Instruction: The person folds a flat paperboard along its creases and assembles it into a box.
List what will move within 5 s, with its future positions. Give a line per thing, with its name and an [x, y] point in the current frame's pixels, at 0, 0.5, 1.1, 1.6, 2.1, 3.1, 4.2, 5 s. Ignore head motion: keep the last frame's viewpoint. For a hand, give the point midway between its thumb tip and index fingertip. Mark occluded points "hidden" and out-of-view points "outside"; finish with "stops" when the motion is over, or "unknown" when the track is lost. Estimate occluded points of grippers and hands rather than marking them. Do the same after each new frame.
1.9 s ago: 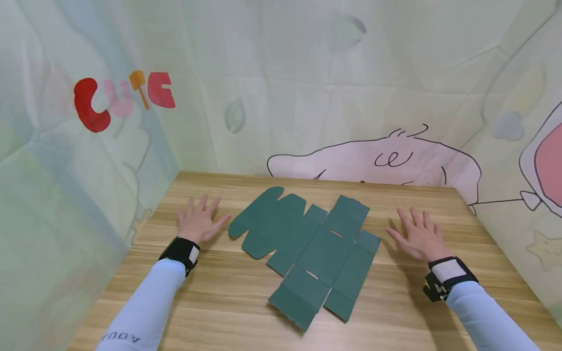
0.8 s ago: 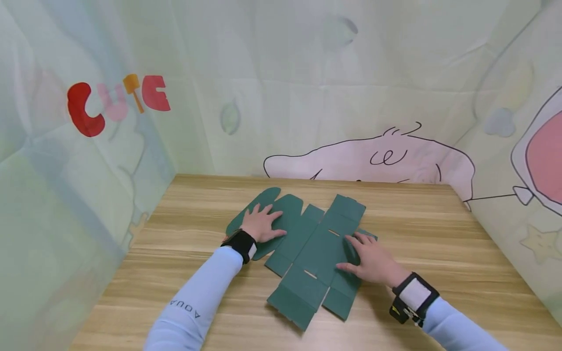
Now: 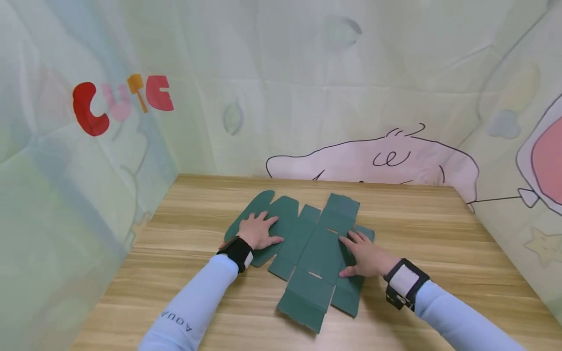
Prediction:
left hand: [287, 227] [279, 234] [280, 242] [305, 230] [326, 247] stops
right hand: [345, 255] [341, 245] [342, 239] [358, 214] [362, 227] [355, 237] [346, 237] [345, 233]

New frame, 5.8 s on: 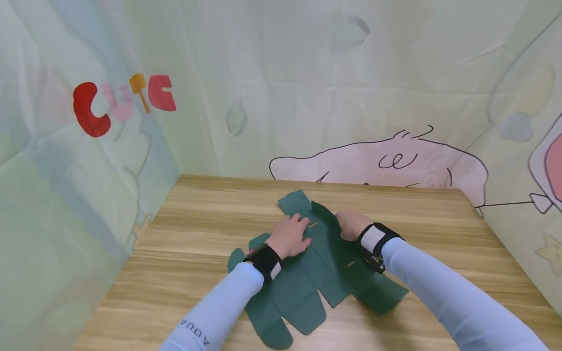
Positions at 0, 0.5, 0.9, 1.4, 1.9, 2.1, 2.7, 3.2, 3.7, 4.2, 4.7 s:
dark green paperboard box blank: [311, 263] [310, 269] [311, 273] [312, 272] [312, 273] [313, 273] [313, 272] [313, 272] [316, 265] [320, 257] [322, 247]
left hand: [316, 229] [301, 214] [300, 217] [301, 219] [304, 220] [303, 221] [302, 221] [306, 217] [306, 204] [300, 203] [298, 205]
right hand: [345, 230] [333, 224] [327, 224] [328, 223] [327, 222] [327, 222] [327, 222] [327, 223] [332, 216] [333, 207] [333, 201]

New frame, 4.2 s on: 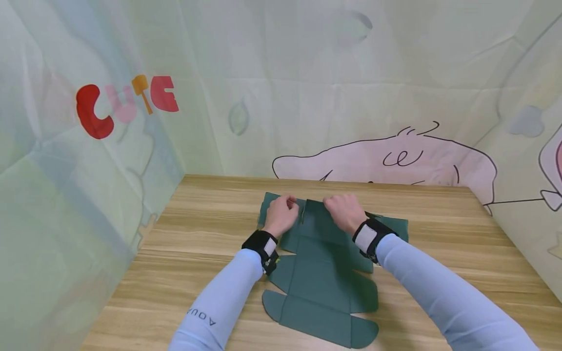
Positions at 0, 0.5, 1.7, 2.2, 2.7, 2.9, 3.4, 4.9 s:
dark green paperboard box blank: [323, 256] [325, 247] stops
left hand: [302, 202] [300, 205] [301, 220] stops
right hand: [337, 206] [336, 200] [328, 197] [329, 197] [329, 198] [330, 198] [331, 199] [325, 204]

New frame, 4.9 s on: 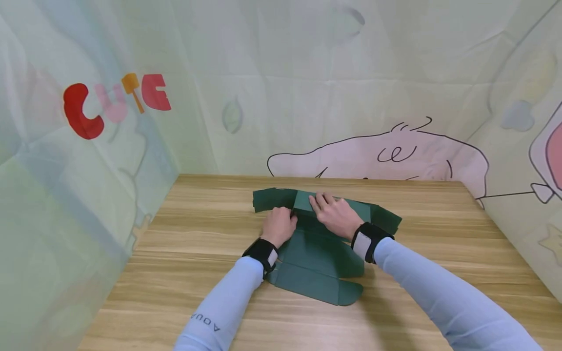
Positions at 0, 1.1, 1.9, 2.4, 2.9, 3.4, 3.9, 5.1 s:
left hand: [299, 220] [262, 187] [277, 195] [278, 210] [284, 220] [295, 227] [301, 226] [315, 212]

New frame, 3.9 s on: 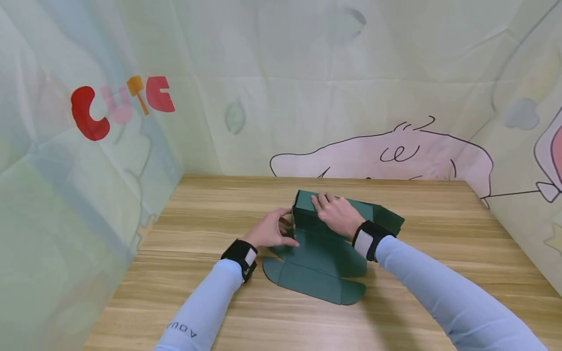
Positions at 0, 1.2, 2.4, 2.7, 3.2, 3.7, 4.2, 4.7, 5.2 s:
left hand: [304, 225] [317, 212] [313, 205] [311, 204] [309, 203] [309, 205] [308, 208] [306, 200] [307, 202]

